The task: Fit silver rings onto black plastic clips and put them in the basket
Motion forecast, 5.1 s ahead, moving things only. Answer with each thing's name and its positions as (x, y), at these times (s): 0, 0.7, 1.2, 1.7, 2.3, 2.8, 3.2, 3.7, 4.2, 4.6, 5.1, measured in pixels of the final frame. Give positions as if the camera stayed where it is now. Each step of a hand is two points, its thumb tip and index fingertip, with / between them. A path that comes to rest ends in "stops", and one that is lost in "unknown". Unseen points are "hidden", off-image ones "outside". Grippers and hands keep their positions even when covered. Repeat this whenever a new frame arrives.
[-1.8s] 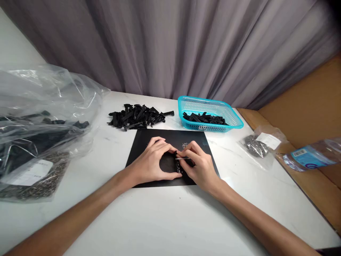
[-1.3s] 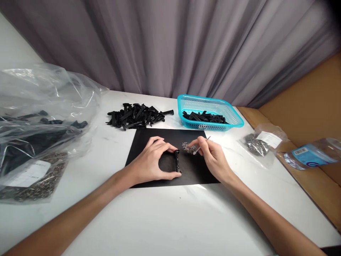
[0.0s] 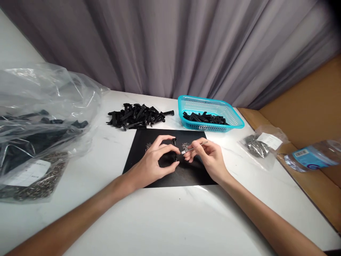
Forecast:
black plastic clip: (174, 150) (174, 148) (174, 149) (175, 154) (176, 154) (175, 154) (175, 154) (178, 156) stops
left hand: (176, 162)/(180, 155) (180, 159)/(179, 159) (179, 154)/(177, 161) (179, 154)/(177, 165) (181, 157)/(180, 164) (179, 155)/(179, 159) (179, 156)/(180, 160) (184, 170)/(179, 147) (185, 170)/(180, 149) (186, 169)/(181, 148) (184, 167)/(181, 148)
right hand: (193, 143)/(190, 149) (184, 150)/(186, 154) (197, 141)/(189, 151) (178, 159)/(176, 156) (179, 155)/(181, 157) (181, 155)/(179, 155) (182, 155)/(181, 159) (190, 145)/(189, 148) (184, 147)/(182, 149) stops

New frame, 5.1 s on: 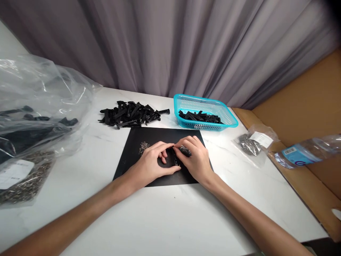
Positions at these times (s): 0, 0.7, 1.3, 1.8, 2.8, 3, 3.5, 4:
thin metal tool: hidden (181, 160) hidden hidden (184, 146) stops
right hand: (177, 146)/(176, 150) (178, 150)/(172, 150) (181, 147)/(179, 146) (174, 147)/(177, 149) (184, 141)/(180, 148) (182, 141)/(179, 148) (182, 143)/(177, 150) (184, 139)/(178, 146)

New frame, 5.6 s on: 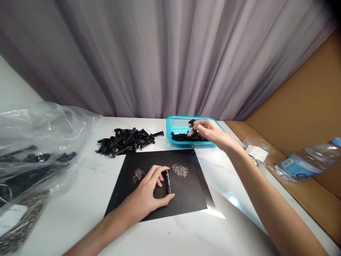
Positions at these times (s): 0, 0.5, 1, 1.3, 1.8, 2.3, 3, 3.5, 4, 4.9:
black plastic clip: (168, 182) (166, 182) (166, 181) (167, 181) (167, 182) (167, 182) (167, 181) (167, 181) (167, 182) (128, 157)
black plastic clip: (193, 127) (194, 132) (193, 133) (190, 133) (192, 133) hidden hidden hidden hidden hidden
black plastic clip: hidden hidden hidden hidden hidden (200, 127) (197, 133) (197, 130) (192, 133) hidden
left hand: (171, 194)/(170, 172) (168, 193)/(167, 170) (168, 192)/(167, 169) (169, 192)/(168, 169) (168, 192)/(168, 170) (169, 192)/(169, 170) (169, 191)/(168, 170) (170, 192)/(168, 169) (169, 191)/(167, 170) (132, 156)/(133, 152)
right hand: (192, 126)/(192, 130) (195, 129)/(190, 125) (193, 130)/(189, 125) (192, 129)/(187, 124) (189, 134)/(188, 129) (201, 122)/(202, 127) (197, 127)/(205, 138) (202, 124)/(204, 134) (191, 128)/(193, 133) (200, 129)/(203, 130)

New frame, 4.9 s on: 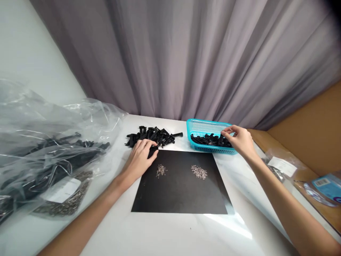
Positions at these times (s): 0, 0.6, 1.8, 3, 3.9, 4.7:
black plastic clip: (153, 149) hidden (141, 155) stops
black plastic clip: hidden hidden (159, 156) (177, 169) (186, 180) (186, 173)
left hand: (156, 149)/(157, 146) (156, 151)/(157, 151) (163, 148)/(164, 148) (181, 158)/(182, 165) (191, 195)/(189, 193) (188, 186)/(191, 159)
right hand: (222, 131)/(224, 133) (175, 174)/(169, 171) (173, 210)/(164, 192) (190, 178)/(187, 180) (198, 169)/(197, 170) (191, 183)/(191, 186)

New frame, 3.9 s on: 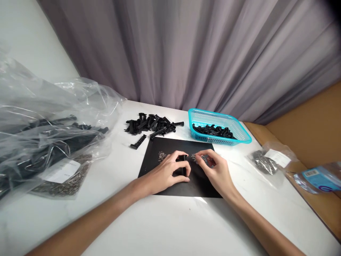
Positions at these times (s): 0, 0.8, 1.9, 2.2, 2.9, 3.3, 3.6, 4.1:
thin metal tool: hidden hidden hidden hidden (209, 155) (201, 162) (197, 164) (198, 166)
black plastic clip: (185, 166) (186, 160) (186, 161) (186, 163) (185, 160) (183, 159) stops
left hand: (190, 180)/(188, 179) (187, 172)/(192, 146) (184, 169)/(193, 150) (184, 170)/(192, 152) (188, 172)/(188, 149) (186, 171)/(187, 149) stops
right hand: (197, 156)/(197, 158) (191, 168)/(191, 172) (191, 171)/(185, 174) (187, 172)/(189, 173) (206, 152)/(198, 161) (200, 158)/(194, 165) (198, 162)/(189, 167) (197, 163)/(188, 169)

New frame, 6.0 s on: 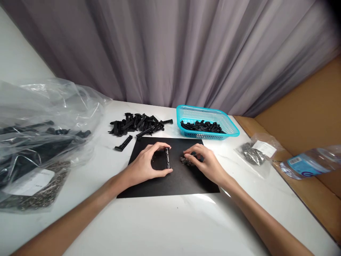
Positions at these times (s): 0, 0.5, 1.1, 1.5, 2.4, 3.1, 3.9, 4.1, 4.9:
thin metal tool: hidden hidden hidden hidden (186, 164) (181, 166) (182, 170) (183, 168) (187, 158)
black plastic clip: (168, 159) (168, 160) (174, 168) (175, 171) stops
left hand: (171, 170)/(171, 149) (171, 172)/(172, 150) (176, 182)/(177, 160) (177, 186)/(175, 162) (180, 187)/(174, 165) (179, 186)/(174, 164) (176, 186)/(174, 165) stops
right hand: (186, 155)/(183, 155) (189, 150)/(189, 153) (187, 157)/(183, 152) (181, 159)/(179, 157) (180, 162)/(177, 165) (181, 162)/(178, 167) (180, 165)/(177, 167) (181, 159)/(179, 161) (173, 163)/(183, 164)

